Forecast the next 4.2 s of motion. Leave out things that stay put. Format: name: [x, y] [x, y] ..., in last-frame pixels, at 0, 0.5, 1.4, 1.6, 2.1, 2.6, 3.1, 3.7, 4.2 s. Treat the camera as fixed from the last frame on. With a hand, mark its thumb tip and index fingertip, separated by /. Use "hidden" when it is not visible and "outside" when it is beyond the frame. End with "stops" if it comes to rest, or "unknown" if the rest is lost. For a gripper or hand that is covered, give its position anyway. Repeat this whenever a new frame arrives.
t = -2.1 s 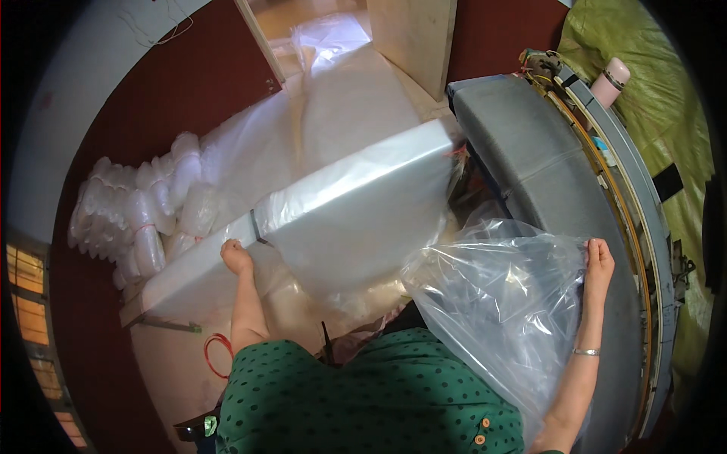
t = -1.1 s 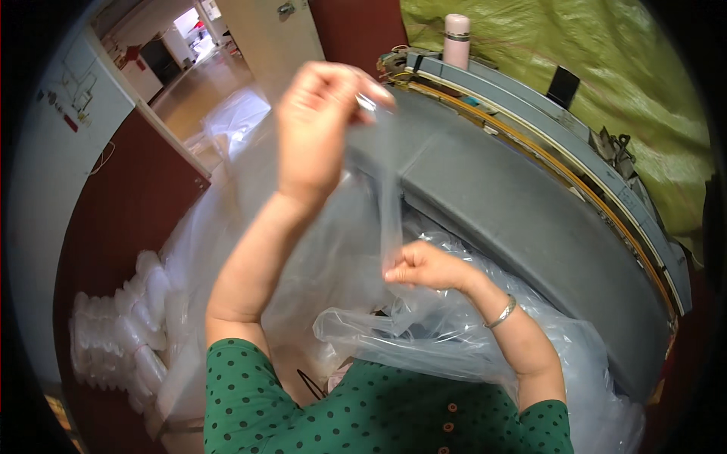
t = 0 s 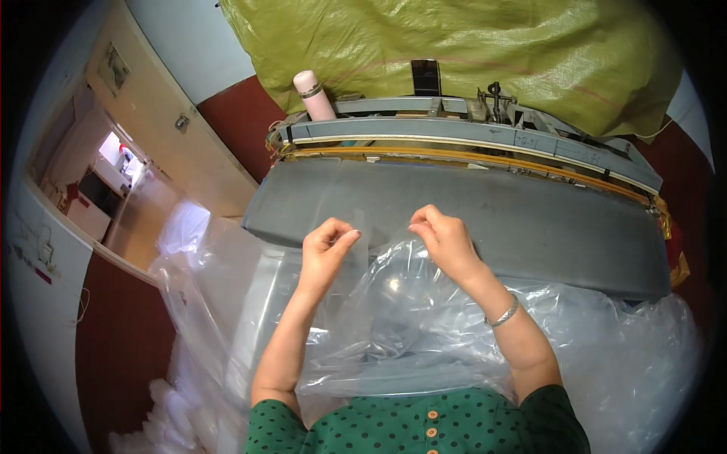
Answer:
large clear plastic sheet: [398, 318] [399, 324] [471, 314] [486, 328] [431, 284] [448, 267] [490, 277] [517, 308] [523, 303]
left hand: [357, 236]/[353, 234] [341, 247]/[346, 254] [360, 321]/[357, 315] [286, 327]/[287, 320] [239, 154]/[229, 144] [296, 178]/[277, 169] [294, 182]/[293, 182] [497, 364]/[494, 356] [472, 306]/[480, 287]
right hand: [412, 227]/[416, 225] [379, 242]/[378, 239] [616, 218]/[611, 217] [682, 292]/[684, 288] [684, 281]/[682, 285] [668, 277]/[670, 276] [664, 263]/[664, 269] [664, 257]/[664, 262] [661, 249]/[661, 254]

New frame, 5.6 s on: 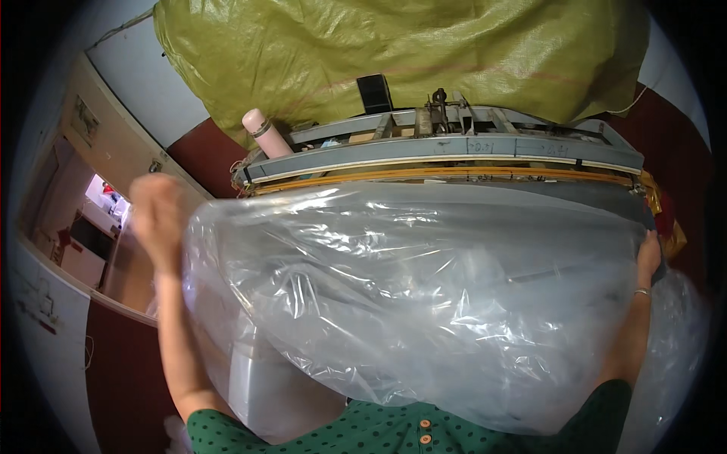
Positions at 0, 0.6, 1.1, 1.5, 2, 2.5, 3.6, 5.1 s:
large clear plastic sheet: [426, 301] [441, 310] [447, 303] [446, 306] [465, 289] [454, 274] [421, 280] [492, 309]
left hand: [170, 188]/[169, 185] [322, 237]/[315, 229] [341, 210]/[336, 211] [348, 207]/[341, 202] [290, 178]/[296, 182] [280, 192]/[282, 196] [271, 206]/[270, 206] [281, 293]/[288, 294]
right hand: [650, 231]/[650, 236] [653, 234]/[656, 236] [661, 239]/[661, 239] [671, 249]/[668, 248] [661, 213]/[657, 214] [608, 177]/[605, 180] [494, 115]/[495, 112] [652, 238]/[653, 240]

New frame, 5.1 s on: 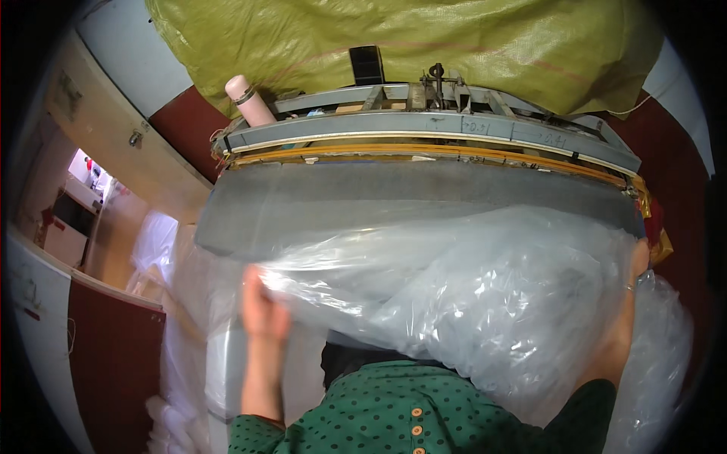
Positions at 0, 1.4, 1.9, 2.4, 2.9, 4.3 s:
large clear plastic sheet: [477, 295] [421, 282] [425, 285] [446, 274] [437, 262] [380, 249]
left hand: [258, 269]/[265, 270] [269, 251]/[262, 231] [282, 211]/[278, 210] [248, 182]/[249, 186] [246, 173]/[247, 179] [214, 196]/[211, 194]
right hand: [639, 241]/[641, 244] [633, 234]/[633, 241] [645, 238]/[642, 240] [648, 210]/[648, 216] [616, 192]/[616, 196] [371, 130]/[376, 120]

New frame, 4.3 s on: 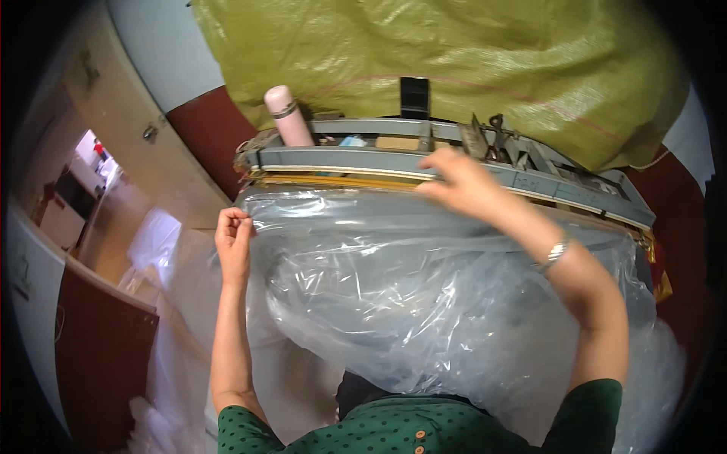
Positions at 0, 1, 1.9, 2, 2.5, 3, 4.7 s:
large clear plastic sheet: [426, 295] [511, 326] [461, 319] [453, 334] [451, 321] [455, 321] [530, 298]
left hand: [250, 218]/[247, 215] [438, 382]/[440, 359] [222, 299]/[226, 297] [174, 259]/[178, 260] [308, 282]/[303, 252] [288, 209]/[288, 209] [212, 165]/[215, 168]
right hand: [439, 177]/[441, 166] [640, 295]/[639, 301] [640, 295]/[640, 303] [640, 294]/[639, 302] [646, 314]/[643, 319] [648, 326]/[646, 329] [678, 240]/[678, 245]

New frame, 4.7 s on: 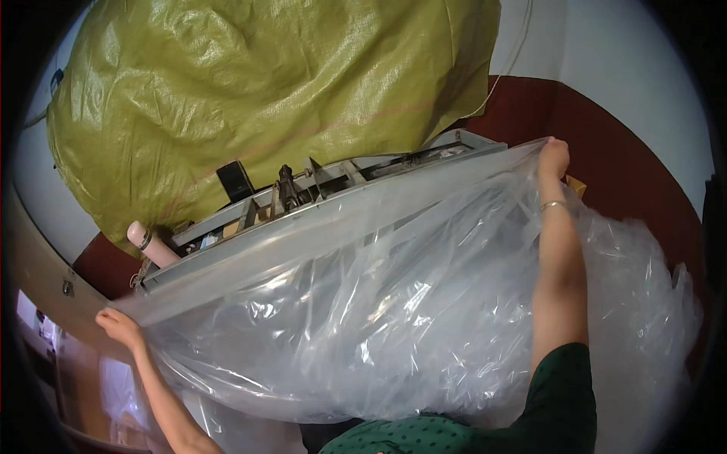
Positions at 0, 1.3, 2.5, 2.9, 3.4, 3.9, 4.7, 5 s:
large clear plastic sheet: [369, 306] [367, 333] [379, 305] [375, 312] [375, 327] [384, 325] [637, 363] [587, 339]
left hand: [110, 312]/[113, 314] [142, 342]/[144, 344] [142, 317]/[145, 318] [149, 304]/[149, 304] [145, 354]/[143, 349] [162, 360]/[160, 351] [489, 397]/[505, 377] [424, 359]/[429, 354]
right hand: [541, 143]/[545, 147] [508, 187]/[511, 191] [502, 173]/[504, 171] [502, 170]/[507, 170] [473, 393]/[450, 348] [460, 341]/[447, 327] unknown

